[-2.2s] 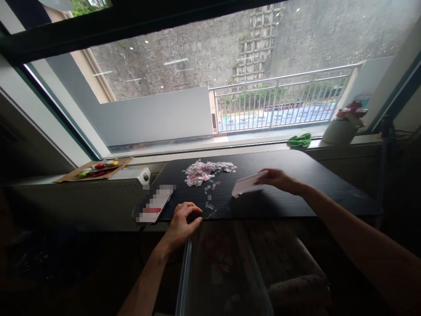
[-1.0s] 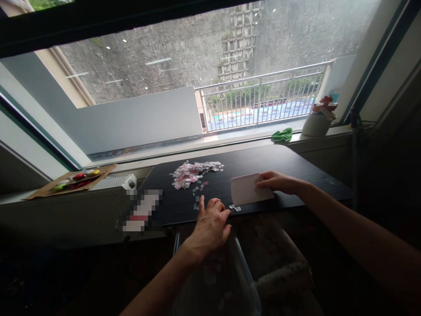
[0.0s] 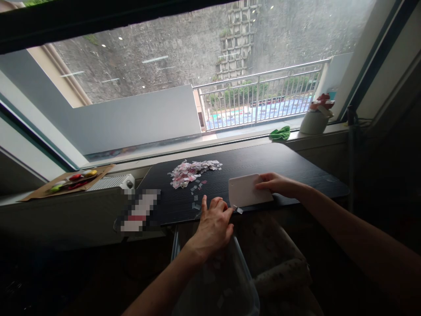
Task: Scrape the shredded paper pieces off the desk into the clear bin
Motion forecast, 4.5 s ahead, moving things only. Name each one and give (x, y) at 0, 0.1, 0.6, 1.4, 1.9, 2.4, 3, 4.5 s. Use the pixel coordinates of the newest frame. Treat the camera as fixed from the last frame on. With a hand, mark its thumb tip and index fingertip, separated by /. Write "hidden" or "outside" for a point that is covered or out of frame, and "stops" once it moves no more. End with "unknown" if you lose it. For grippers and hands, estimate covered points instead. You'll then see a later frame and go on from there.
white scraper card: (249, 190) (252, 191) (246, 192) (220, 187) (209, 189) (217, 192) (218, 201) (214, 181)
left hand: (230, 224)/(236, 213) (234, 226)/(239, 215) (199, 211)/(204, 202) (192, 220)/(194, 212) (192, 220)/(192, 212) (192, 223)/(194, 214) (192, 229)/(195, 221) (176, 200)/(181, 196)
right hand: (253, 190)/(253, 187) (256, 190)/(255, 187) (253, 191)/(253, 188) (226, 188)/(227, 186) (215, 188)/(215, 186) (223, 191)/(222, 188) (223, 200)/(222, 196) (221, 179)/(220, 178)

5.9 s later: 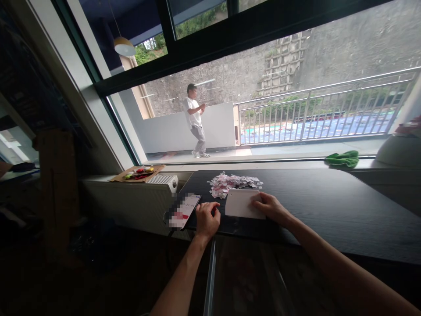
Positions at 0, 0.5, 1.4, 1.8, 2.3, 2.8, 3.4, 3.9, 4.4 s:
white scraper card: (245, 204) (259, 215) (259, 219) (267, 193) (252, 191) (248, 203) (252, 211) (253, 214) (248, 210)
left hand: (216, 209)/(220, 206) (226, 230)/(228, 223) (227, 241)/(231, 236) (218, 211)/(222, 211) (214, 210)/(219, 207) (213, 210)/(218, 207) (222, 233)/(223, 223) (223, 236)/(225, 227) (222, 236)/(225, 225)
right hand: (252, 203)/(251, 202) (267, 214)/(266, 212) (267, 219)/(265, 217) (274, 192)/(274, 190) (258, 192)/(258, 190) (255, 205)/(253, 204) (258, 211)/(255, 208) (259, 214)/(256, 211) (255, 211)/(252, 207)

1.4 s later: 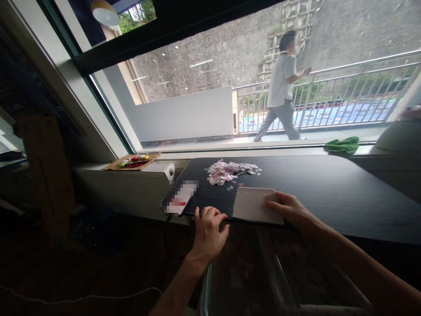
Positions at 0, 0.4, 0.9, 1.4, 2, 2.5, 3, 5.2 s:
white scraper card: (257, 205) (265, 179) (250, 178) (247, 189) (250, 197) (251, 200) (246, 196) (276, 162)
left hand: (224, 226)/(229, 221) (216, 198)/(220, 197) (211, 197)/(217, 194) (211, 197)/(216, 194) (220, 219)/(220, 208) (221, 221)/(223, 213) (220, 221)/(223, 211) (223, 199)/(226, 196)
right hand: (265, 204)/(263, 203) (273, 179)/(272, 177) (256, 179)/(256, 177) (253, 191)/(251, 190) (256, 197)/(253, 194) (257, 200)/(254, 196) (253, 197)/(250, 193) (277, 164)/(276, 163)

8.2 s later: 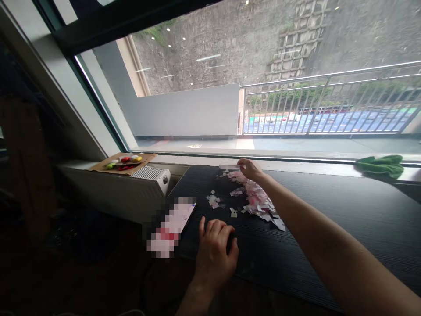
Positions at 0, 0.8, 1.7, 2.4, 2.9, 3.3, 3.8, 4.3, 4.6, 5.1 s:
white scraper card: (231, 168) (273, 184) (304, 229) (335, 244) (346, 248) (331, 265) (338, 261) (320, 274) (318, 272) (315, 277)
pile of shredded paper: (257, 197) (268, 204) (272, 212) stops
left hand: (231, 238)/(236, 234) (230, 236)/(234, 233) (230, 234)/(232, 231) (230, 233)/(231, 230) (230, 233)/(232, 230) (230, 233)/(232, 230) (230, 234)/(232, 230) (257, 276)/(258, 261) (257, 276)/(258, 263) (242, 275)/(252, 259)
right hand: (241, 166)/(236, 166) (288, 186)/(283, 185) (324, 237)/(312, 228) (358, 253)/(348, 244) (367, 258)/(355, 248) (350, 271)/(340, 260) (357, 273)/(346, 260) (348, 282)/(331, 267) (342, 279)/(328, 269) (339, 285)/(322, 271)

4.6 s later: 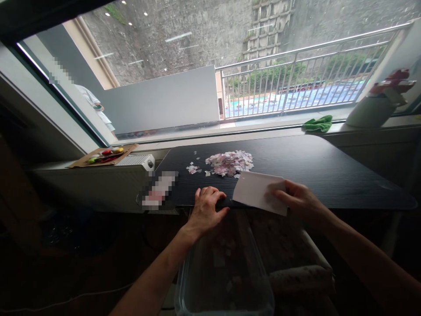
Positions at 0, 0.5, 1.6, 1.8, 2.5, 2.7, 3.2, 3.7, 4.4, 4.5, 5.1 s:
white scraper card: (260, 192) (257, 194) (263, 194) (263, 194) (281, 183) (278, 177) (278, 183) (274, 181) (296, 186) (297, 186) (293, 182)
left hand: (225, 208)/(226, 200) (215, 209)/(222, 198) (227, 206)/(228, 209) (221, 209)/(223, 212) (222, 206)/(229, 206) (231, 197)/(233, 192) (231, 199)/(234, 195) (230, 201)/(233, 195) (247, 203)/(254, 196) (255, 205)/(264, 198) (227, 197)/(231, 190)
right hand: (270, 190)/(266, 189) (266, 192)/(262, 191) (273, 193)/(269, 190) (273, 195)/(270, 192) (290, 183)/(288, 182) (286, 177)/(285, 177) (287, 180)/(285, 182) (284, 179)/(282, 180) (308, 184)/(306, 183) (308, 186)/(306, 185) (304, 180)/(301, 177)

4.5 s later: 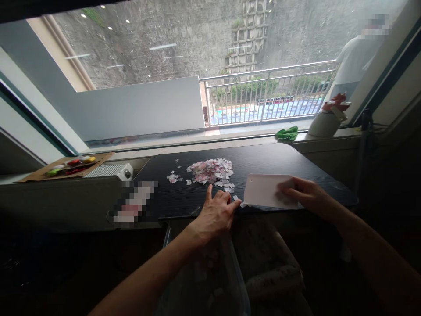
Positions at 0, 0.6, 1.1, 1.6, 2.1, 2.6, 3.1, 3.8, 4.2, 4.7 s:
white scraper card: (269, 190) (266, 187) (260, 192) (261, 186) (260, 185) (262, 194) (248, 188) (224, 194) (221, 199) (219, 199)
left hand: (234, 212)/(242, 204) (208, 206)/(211, 198) (225, 220)/(228, 213) (226, 222)/(229, 213) (224, 222)/(228, 213) (224, 223)/(228, 214) (197, 209)/(201, 201) (190, 218)/(193, 207) (191, 219)/(195, 211) (192, 217)/(193, 215)
right hand: (277, 190)/(276, 189) (274, 184)/(273, 182) (266, 190)/(265, 187) (268, 185)/(267, 182) (267, 185)/(266, 182) (267, 191)/(264, 188) (255, 186)/(254, 184) (230, 191)/(229, 190) (227, 196)/(227, 194) (226, 196)/(225, 195)

